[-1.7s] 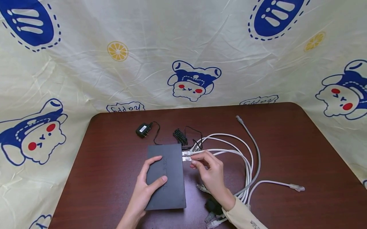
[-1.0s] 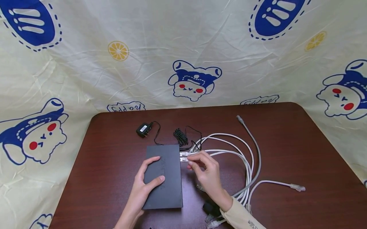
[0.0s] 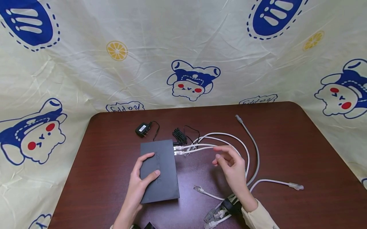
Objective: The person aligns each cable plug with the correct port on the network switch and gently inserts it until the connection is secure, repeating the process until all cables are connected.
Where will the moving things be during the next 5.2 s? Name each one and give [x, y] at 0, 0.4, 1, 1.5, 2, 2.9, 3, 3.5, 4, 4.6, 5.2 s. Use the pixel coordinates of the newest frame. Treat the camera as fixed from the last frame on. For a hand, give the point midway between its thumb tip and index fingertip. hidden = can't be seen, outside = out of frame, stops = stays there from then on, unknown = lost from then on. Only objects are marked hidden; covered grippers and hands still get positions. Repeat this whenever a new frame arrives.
white ethernet cable: [245, 147] [245, 147] [245, 147] [245, 147] [245, 147] [245, 147] [245, 147] [246, 147] [251, 146] [254, 145] [251, 144]
right hand: [221, 151] [230, 148] [231, 138] [226, 136] [217, 135] [211, 137] [210, 137] [210, 136] [219, 134] stops

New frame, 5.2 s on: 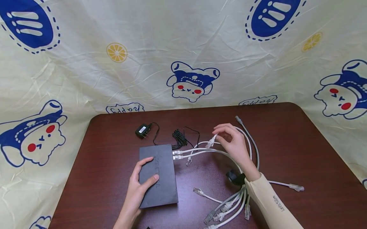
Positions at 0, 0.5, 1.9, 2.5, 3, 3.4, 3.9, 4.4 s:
white ethernet cable: [250, 145] [247, 144] [251, 149] [250, 149] [254, 150] [254, 150] [254, 150] [251, 153]
right hand: [220, 134] [212, 143] [204, 154] [202, 161] [200, 160] [199, 159] [197, 160] [193, 158]

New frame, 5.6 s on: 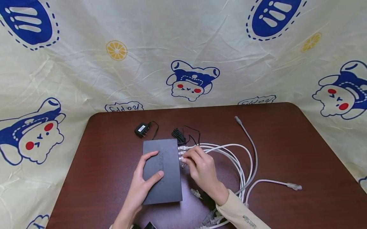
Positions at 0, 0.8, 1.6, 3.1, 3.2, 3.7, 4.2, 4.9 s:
dark gray network switch: [162, 171] [161, 166] [158, 162] stops
left hand: [168, 160] [167, 155] [163, 151] stops
right hand: [189, 156] [188, 154] [195, 160] [191, 167] [192, 169] [194, 173] [193, 170] [193, 163]

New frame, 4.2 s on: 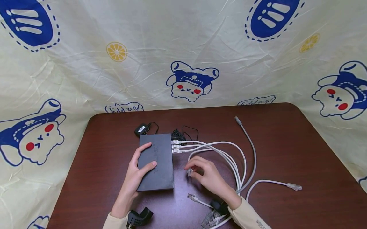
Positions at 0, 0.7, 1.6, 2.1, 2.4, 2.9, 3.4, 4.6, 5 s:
dark gray network switch: [156, 162] [157, 163] [157, 164] [158, 165] [159, 165] [162, 166] [164, 166] [164, 165] [160, 163]
white ethernet cable: [235, 162] [235, 164] [240, 163] [245, 163] [247, 163] [247, 165] [248, 165] [245, 165] [242, 164]
left hand: [161, 152] [162, 153] [161, 154] [162, 155] [164, 154] [166, 154] [169, 155] [169, 154] [164, 153]
right hand: [193, 171] [193, 163] [196, 159] [194, 158] [192, 157] [190, 157] [192, 158] [197, 155] [225, 145]

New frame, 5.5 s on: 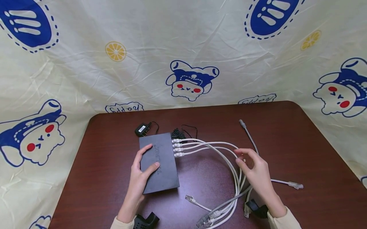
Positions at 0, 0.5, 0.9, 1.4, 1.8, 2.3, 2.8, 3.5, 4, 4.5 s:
gray ethernet cable: [257, 153] [257, 153] [257, 153] [261, 169] [258, 163] [253, 158] [252, 161] [249, 167] stops
right hand: [242, 155] [249, 167] [250, 175] [249, 176] [248, 169] [244, 156] [240, 163] [220, 172] [204, 181] [202, 183]

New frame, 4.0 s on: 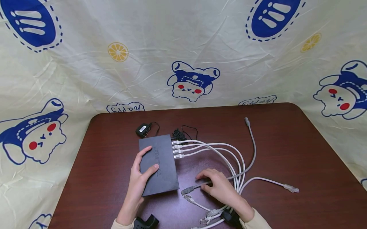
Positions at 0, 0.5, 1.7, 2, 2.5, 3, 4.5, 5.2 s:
gray ethernet cable: [249, 168] [251, 169] [248, 166] [248, 166] [245, 167] [256, 169] stops
right hand: [205, 181] [203, 183] [208, 160] [208, 162] [200, 167] [194, 158] [192, 160] [191, 162]

